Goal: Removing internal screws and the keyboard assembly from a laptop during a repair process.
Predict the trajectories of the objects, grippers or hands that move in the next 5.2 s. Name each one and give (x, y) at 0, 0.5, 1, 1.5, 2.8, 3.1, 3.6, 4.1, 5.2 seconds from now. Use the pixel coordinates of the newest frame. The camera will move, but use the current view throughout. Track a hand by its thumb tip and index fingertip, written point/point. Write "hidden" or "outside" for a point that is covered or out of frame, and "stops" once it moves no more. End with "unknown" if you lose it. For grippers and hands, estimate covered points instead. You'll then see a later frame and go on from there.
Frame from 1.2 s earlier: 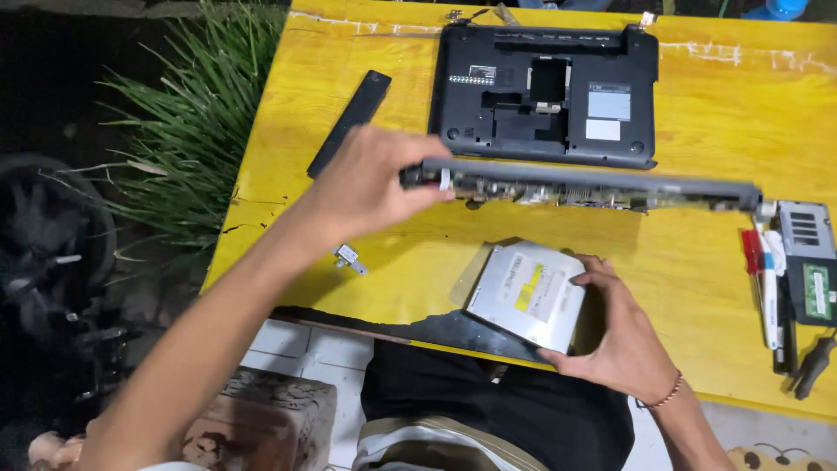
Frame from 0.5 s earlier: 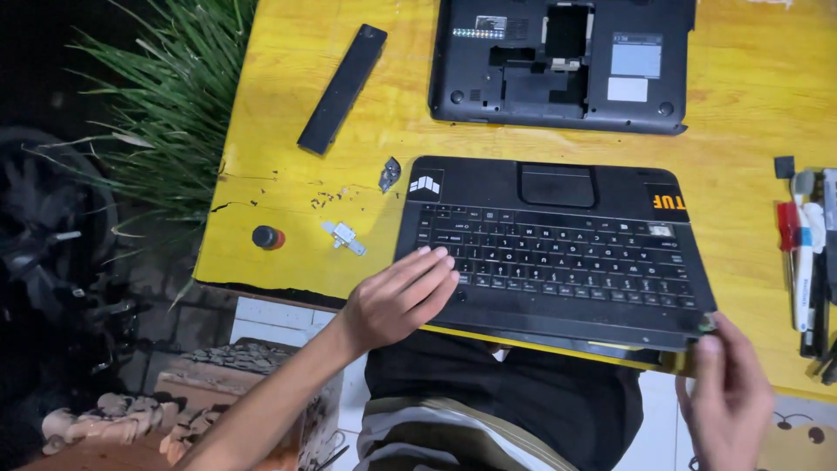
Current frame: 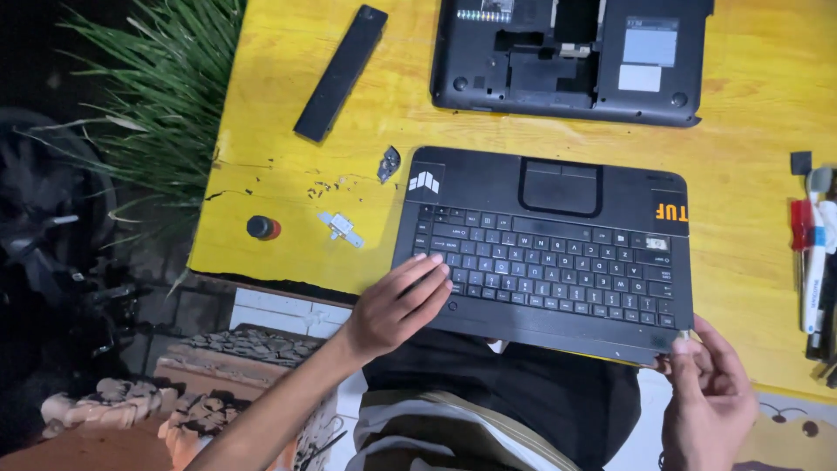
black laptop keyboard and palmrest assembly: (545, 251) (543, 248) (540, 247) (536, 249) (534, 243) (533, 244) (525, 247) (536, 256) (535, 257)
left hand: (448, 289)/(454, 283) (425, 294)/(450, 270) (459, 323)/(457, 234) (545, 195)/(541, 144) (468, 209)/(456, 169) (463, 218)/(448, 189) (467, 243)/(473, 202) (465, 266)/(452, 205) (519, 335)/(476, 306)
right hand: (679, 342)/(701, 320) (681, 343)/(688, 328) (683, 332)/(702, 326) (569, 375)/(546, 346) (634, 266)/(642, 268) (632, 251)/(640, 246) (602, 283)/(608, 282) (603, 281)/(620, 269) (576, 199)/(549, 177)

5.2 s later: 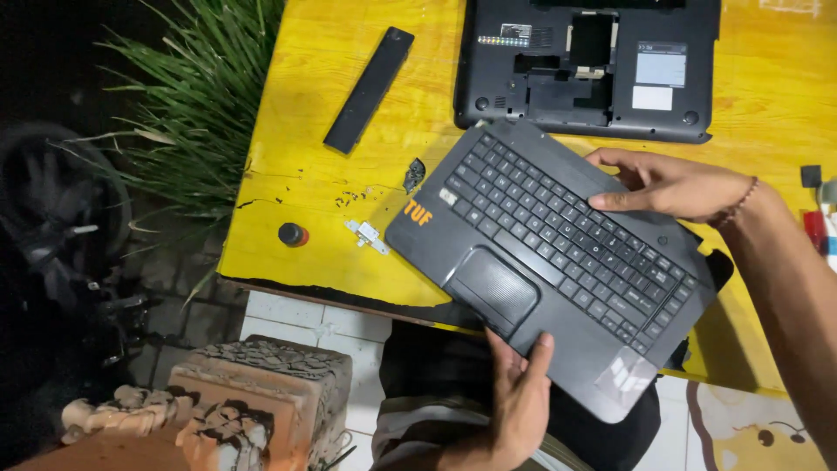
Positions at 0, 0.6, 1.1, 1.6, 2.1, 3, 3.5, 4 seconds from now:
black laptop keyboard and palmrest assembly: (555, 262) (563, 269) (562, 264) (556, 261) (576, 254) (557, 252) (548, 250) (548, 251)
left hand: (540, 338)/(494, 312) (583, 364)/(535, 324) (583, 373)/(545, 326) (547, 367)/(556, 367) (460, 278)/(447, 264) (463, 251)/(425, 207) stops
right hand: (594, 206)/(567, 186) (579, 202)/(564, 185) (564, 201)/(559, 185) (592, 214)/(612, 168) (666, 353)/(717, 328) (726, 307)/(744, 299) outside outside

